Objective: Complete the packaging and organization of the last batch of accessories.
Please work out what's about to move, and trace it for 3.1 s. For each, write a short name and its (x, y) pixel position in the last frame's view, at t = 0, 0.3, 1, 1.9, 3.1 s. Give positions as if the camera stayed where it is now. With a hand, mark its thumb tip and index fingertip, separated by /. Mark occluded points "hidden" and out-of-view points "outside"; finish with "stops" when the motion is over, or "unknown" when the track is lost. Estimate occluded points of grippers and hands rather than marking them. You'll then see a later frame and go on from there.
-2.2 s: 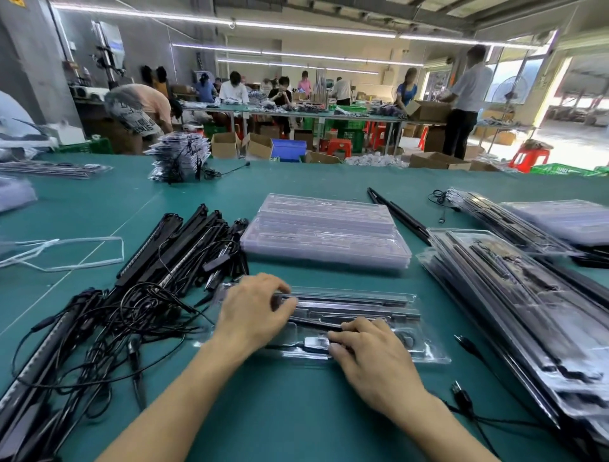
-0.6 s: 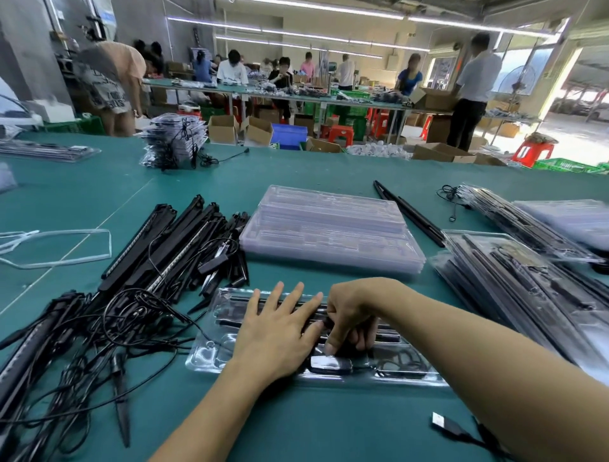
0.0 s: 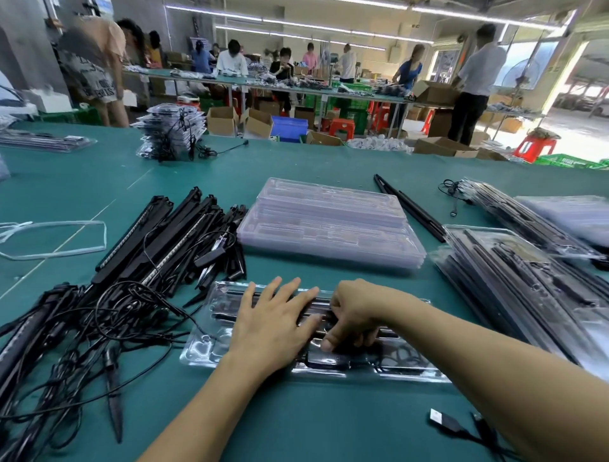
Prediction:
clear blister pack filled with black lamp parts: (314, 332) (302, 323) (294, 321) (292, 320) (367, 225)
left hand: (316, 310)/(314, 279) (298, 300)/(297, 275) (380, 360)/(357, 296) (378, 351)/(350, 290) (278, 230)/(254, 226)
right hand: (322, 352)/(343, 325) (397, 323)/(402, 310) (415, 352)/(427, 327) (412, 337)/(423, 351) (451, 208)/(420, 216)

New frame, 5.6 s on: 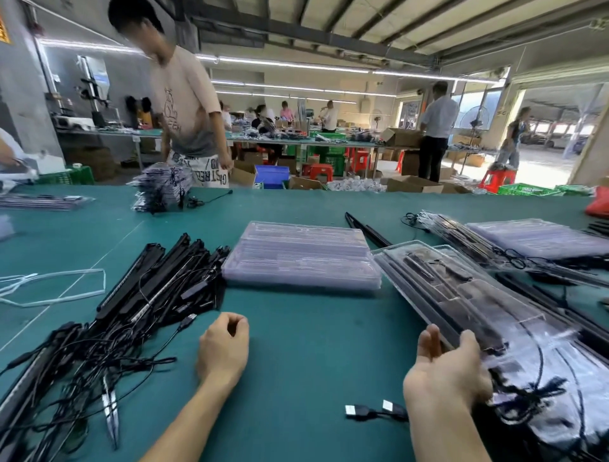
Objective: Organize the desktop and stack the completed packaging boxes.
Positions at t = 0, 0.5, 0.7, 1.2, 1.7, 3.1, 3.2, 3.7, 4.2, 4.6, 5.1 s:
left hand: (239, 319)/(245, 324) (238, 321)/(244, 327) (240, 320)/(246, 326) (239, 320)/(244, 328) (236, 320)/(240, 327) (237, 296)/(233, 283) (234, 295)/(231, 285) (239, 291)/(236, 287) (235, 288)/(231, 286) (235, 283)/(231, 288) (242, 283)/(231, 291)

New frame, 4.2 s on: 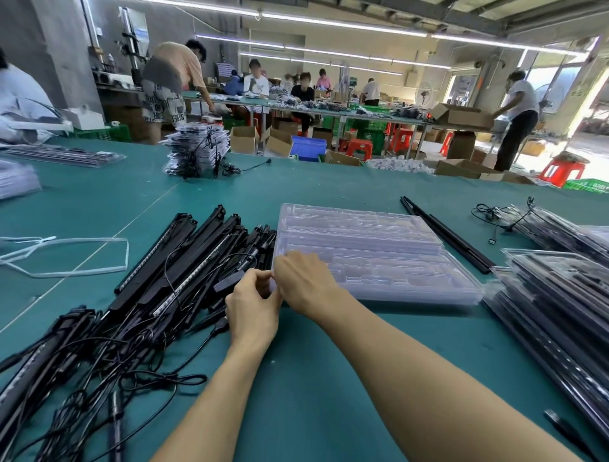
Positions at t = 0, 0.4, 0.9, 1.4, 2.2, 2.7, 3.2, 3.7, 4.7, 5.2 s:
clear hinged blister tray: (369, 250) (371, 249) (375, 249) (373, 248) (389, 240) (450, 148) (393, 277) (369, 325) (368, 335) (369, 331)
left hand: (280, 282)/(275, 279) (280, 275)/(275, 281) (289, 276)/(274, 285) (290, 272)/(275, 256) (345, 283)/(300, 253) (344, 280)/(300, 251) (292, 304)/(287, 287) (249, 294)/(234, 277) (269, 303)/(241, 291) (272, 305)/(245, 298)
right hand: (290, 275)/(290, 279) (288, 271)/(286, 269) (301, 216)/(301, 224) (316, 271)/(310, 275) (321, 203)/(330, 213) (376, 147)/(376, 154) (300, 332)/(311, 313) (254, 417)/(269, 388) (458, 227)/(450, 222) unknown

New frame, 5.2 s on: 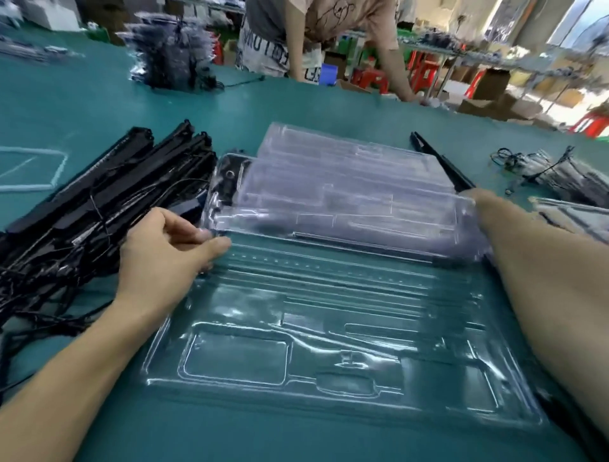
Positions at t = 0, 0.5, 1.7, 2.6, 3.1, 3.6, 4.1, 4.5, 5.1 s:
clear hinged blister tray: (343, 281) (346, 277) (345, 287) (353, 292) (363, 297) stops
long black rod: hidden (459, 176) (345, 304) (354, 304) (363, 308) (363, 308) (371, 319) (374, 310) (361, 305)
short black pointed stake: hidden hidden hidden hidden hidden hidden (311, 275) (417, 351) (396, 353)
left hand: (230, 240)/(196, 230) (229, 239)/(197, 233) (189, 233)/(191, 216) (245, 272)/(221, 223) (200, 231)/(209, 221) (220, 207)/(206, 211) (303, 282)/(284, 264) (283, 288)/(278, 274) (231, 242)/(228, 241)

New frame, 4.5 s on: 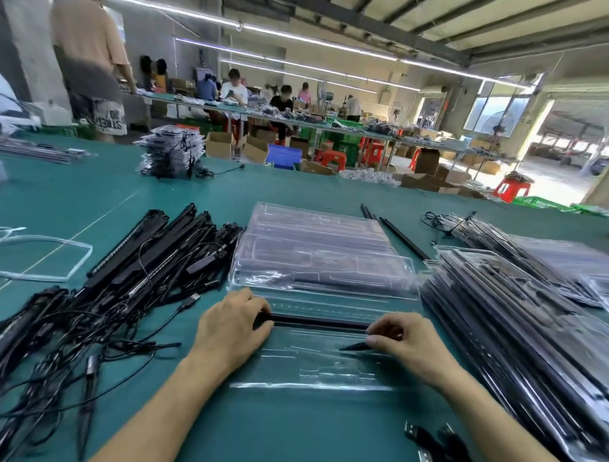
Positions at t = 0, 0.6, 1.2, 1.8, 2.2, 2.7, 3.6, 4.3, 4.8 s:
short black pointed stake: (366, 346) (353, 353) (352, 349) stops
black LED light bars with USB cable: hidden hidden (145, 257) (162, 234) (158, 249) (159, 256) (174, 238) (158, 272) (166, 223)
left hand: (275, 315)/(271, 307) (241, 283)/(239, 283) (178, 265)/(136, 258) (160, 223)/(145, 236) (136, 255)/(133, 226) (193, 261)/(171, 260) (192, 254)/(168, 245) (162, 252)/(175, 239) (179, 184)/(175, 193)
right hand: (364, 344)/(366, 339) (342, 354)/(334, 333) stops

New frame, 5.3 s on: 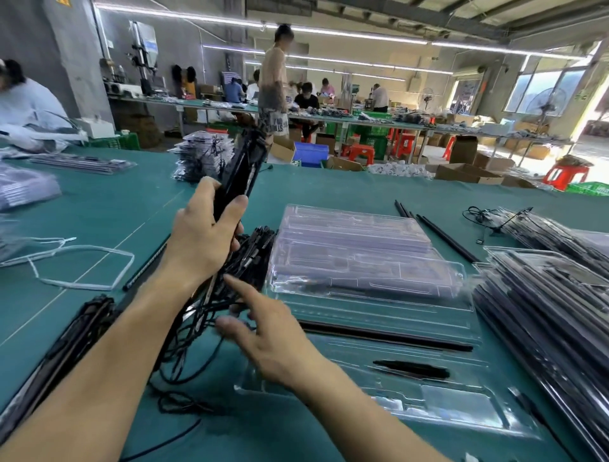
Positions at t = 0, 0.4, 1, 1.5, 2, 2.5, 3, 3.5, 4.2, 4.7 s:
black LED light bars with USB cable: (221, 214) (186, 178) (303, 252) (414, 228) (456, 221) (478, 223) (398, 231) (488, 197) (405, 269) (299, 293)
left hand: (239, 193)/(227, 201) (200, 163)/(182, 167) (314, 223)/(322, 237) (244, 282)/(205, 307) (260, 292)/(241, 310) (265, 322)/(253, 339) (320, 347)/(308, 361) (266, 392)/(233, 441) (270, 222)/(248, 248) (305, 205)/(297, 232)
right hand: (215, 320)/(220, 277) (182, 398)/(184, 389) (260, 276)/(259, 275) (397, 219)/(397, 229) (439, 207)/(439, 219) (454, 205)/(450, 216) (355, 216)/(346, 223) (445, 166)/(434, 179) (374, 238)/(364, 246) (254, 315)/(271, 283)

